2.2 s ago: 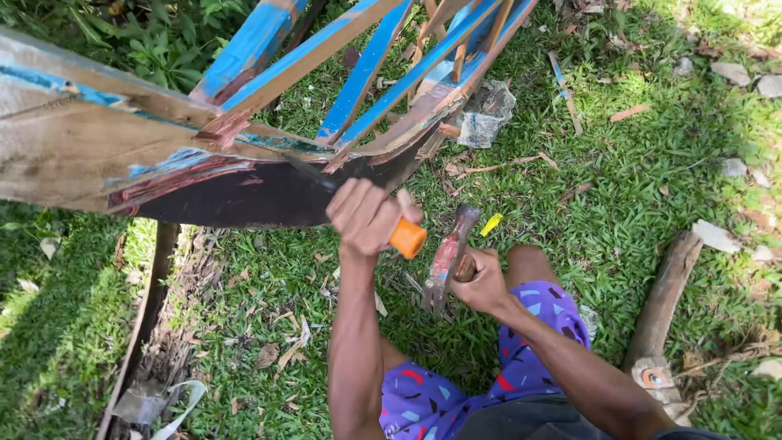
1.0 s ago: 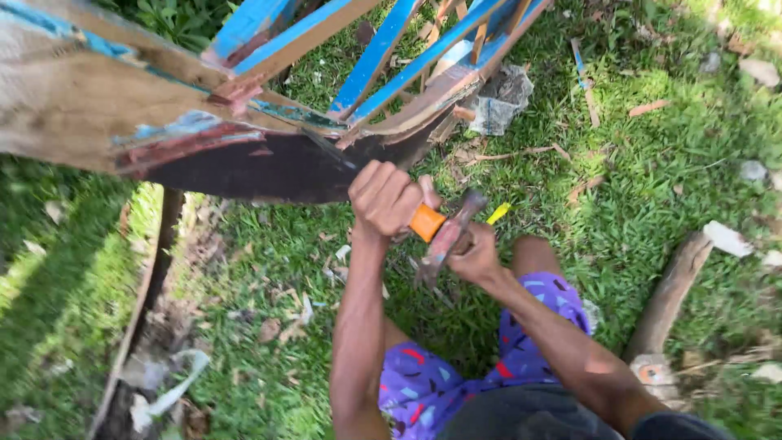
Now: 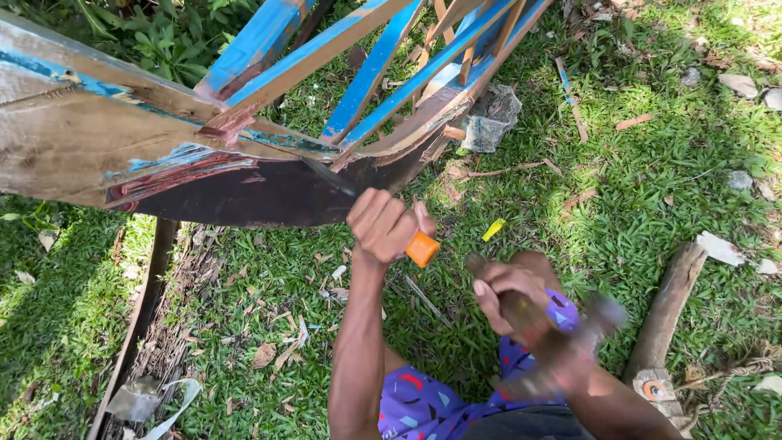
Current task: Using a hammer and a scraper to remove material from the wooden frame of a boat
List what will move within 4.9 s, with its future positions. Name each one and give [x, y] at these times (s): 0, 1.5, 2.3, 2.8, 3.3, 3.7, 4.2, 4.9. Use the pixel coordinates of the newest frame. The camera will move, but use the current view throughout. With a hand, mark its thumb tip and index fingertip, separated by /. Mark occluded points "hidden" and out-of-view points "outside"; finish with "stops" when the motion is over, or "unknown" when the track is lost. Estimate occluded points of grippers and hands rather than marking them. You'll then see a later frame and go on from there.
orange-handled scraper: [376, 218] [384, 219] [385, 219] [388, 222] [391, 220] [389, 223] [392, 222] [396, 217]
claw hammer with wooden handle: [544, 336] [460, 309] [465, 317] [464, 321] [465, 324] [464, 325] [450, 292] [505, 343]
left hand: [417, 201]/[409, 226] [425, 214]/[413, 238] [423, 219]/[410, 239] [427, 225]/[413, 245] [430, 227]/[416, 244] [428, 227]/[414, 245] [433, 222]/[422, 243] [435, 217]/[425, 236]
right hand: [476, 281]/[490, 300] [459, 296]/[474, 305] [467, 309]/[476, 313] [468, 309]/[479, 314] [472, 314]/[483, 318] [466, 310]/[484, 315] [441, 258]/[452, 272] [460, 268]/[467, 286]

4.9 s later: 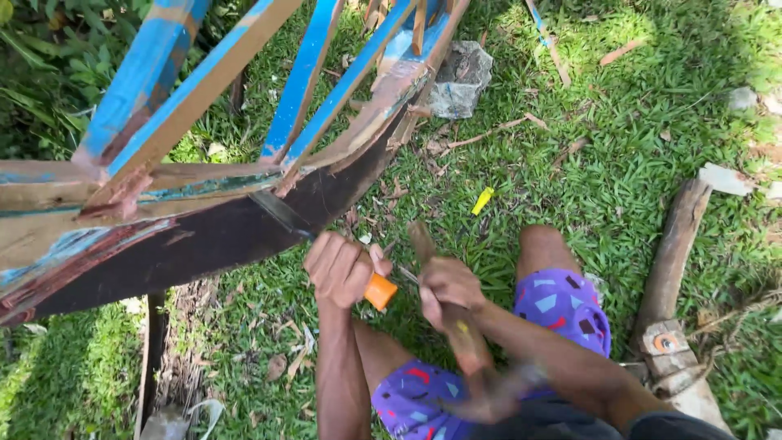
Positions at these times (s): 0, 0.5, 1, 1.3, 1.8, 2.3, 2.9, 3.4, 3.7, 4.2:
orange-handled scraper: [330, 252] [324, 255] [323, 270] [332, 263] [334, 251] [339, 244] [340, 240] [340, 234] [343, 247] [342, 257]
claw hammer with wooden handle: [474, 357] [404, 294] [430, 328] [449, 330] [451, 327] [490, 348] [427, 287] [475, 326] [467, 336] [415, 300]
left hand: [371, 245]/[369, 263] [372, 241]/[366, 265] [360, 263]/[358, 285] [373, 253]/[368, 277] [377, 245]/[364, 265] [383, 237]/[371, 260] [380, 227]/[375, 247] [382, 230]/[375, 250] [387, 237]/[377, 254] [389, 246]/[379, 265]
right hand: [418, 284]/[431, 298] [408, 278]/[421, 281] [420, 318]/[441, 316] [438, 309]/[459, 316] [435, 304]/[458, 313] [435, 298]/[454, 312] [412, 275]/[421, 279] [412, 278]/[422, 290] [411, 285]/[424, 302] [409, 296]/[419, 303]

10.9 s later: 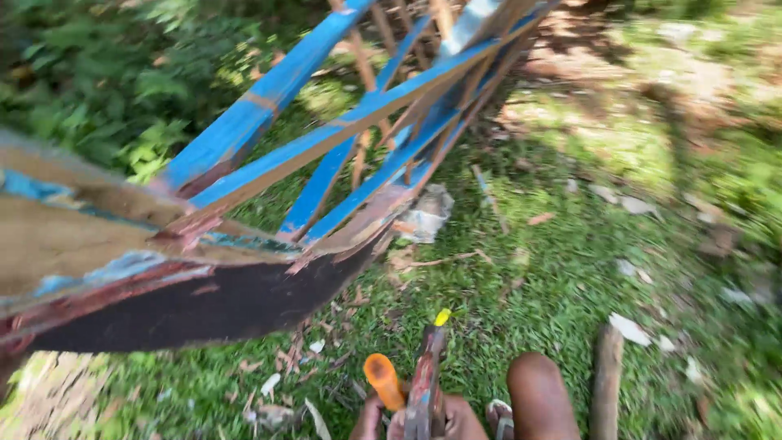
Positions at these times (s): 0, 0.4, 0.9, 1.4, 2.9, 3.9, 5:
orange-handled scraper: [391, 401] [389, 353] [462, 279] [446, 254] [386, 240] [377, 235] [387, 315]
claw hammer with wooden handle: hidden [448, 309] [492, 326] [493, 334] [455, 239] [454, 228] [534, 279]
left hand: [399, 411]/[401, 393] [408, 342]/[396, 333] [466, 279]/[484, 254] [450, 248]/[468, 224] [417, 200]/[407, 218] [407, 199]/[397, 212] [421, 291]/[404, 317]

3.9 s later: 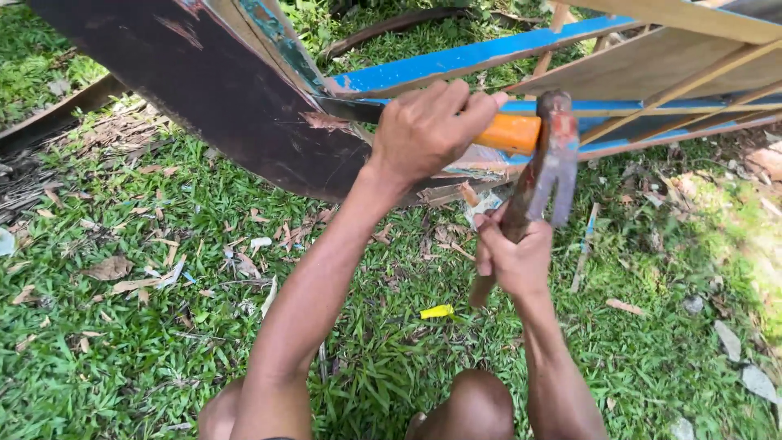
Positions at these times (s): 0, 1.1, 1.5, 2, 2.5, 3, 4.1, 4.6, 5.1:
orange-handled scraper: [428, 121] [373, 220] [358, 220] [352, 225] [347, 223] [347, 214] [372, 245] [346, 215] [329, 216]
claw hammer with wooden handle: [528, 196] [580, 321] [530, 345] [475, 428] [465, 398] [421, 297] [461, 349] [462, 342] outside
left hand: [497, 100]/[473, 109] [428, 223]/[389, 238] [410, 216]/[374, 230] [398, 219]/[366, 234] [398, 224]/[365, 231] [397, 218]/[371, 221] [418, 243]/[392, 252] [391, 215]/[367, 228] [374, 215]/[351, 231]
right hand: [484, 217]/[492, 233] [489, 306]/[499, 321] [449, 313]/[466, 330] [430, 353]/[437, 368] [436, 324]/[438, 340] [432, 277]/[439, 298] [431, 319]/[441, 316] [428, 294]/[439, 313] [420, 321]/[425, 338]

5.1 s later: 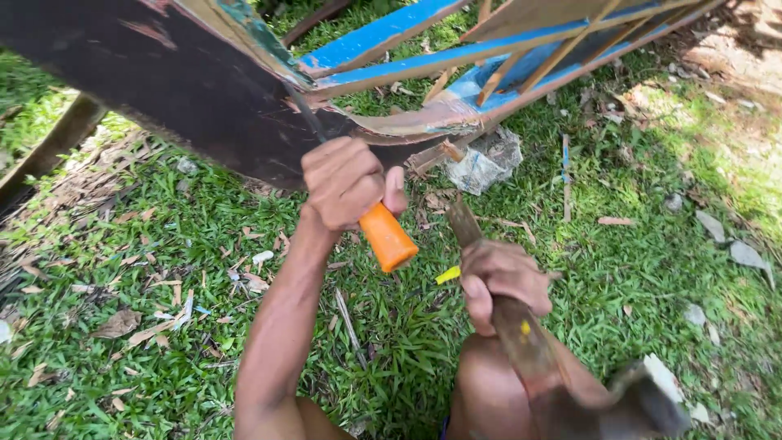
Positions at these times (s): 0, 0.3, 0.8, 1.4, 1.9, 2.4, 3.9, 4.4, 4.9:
orange-handled scraper: [351, 183] [345, 182] [383, 139] [393, 162] [369, 181] [359, 184] hidden hidden hidden
claw hammer with wooden handle: [544, 367] [438, 269] [454, 243] [518, 278] [521, 299] [547, 349] [480, 240] [488, 233] [487, 228]
left hand: [396, 168]/[374, 195] [391, 162]/[365, 191] [450, 127]/[425, 140] [457, 140]/[417, 165] [429, 165]/[391, 193] [411, 164]/[377, 195] unknown
right hand: [460, 264]/[468, 279] [447, 237]/[452, 252] [434, 250]/[445, 254] [452, 244]/[466, 256] [454, 251]/[470, 266] [479, 282]/[483, 301] [480, 252]/[482, 261] [494, 249]/[491, 264] [482, 257]/[493, 247]

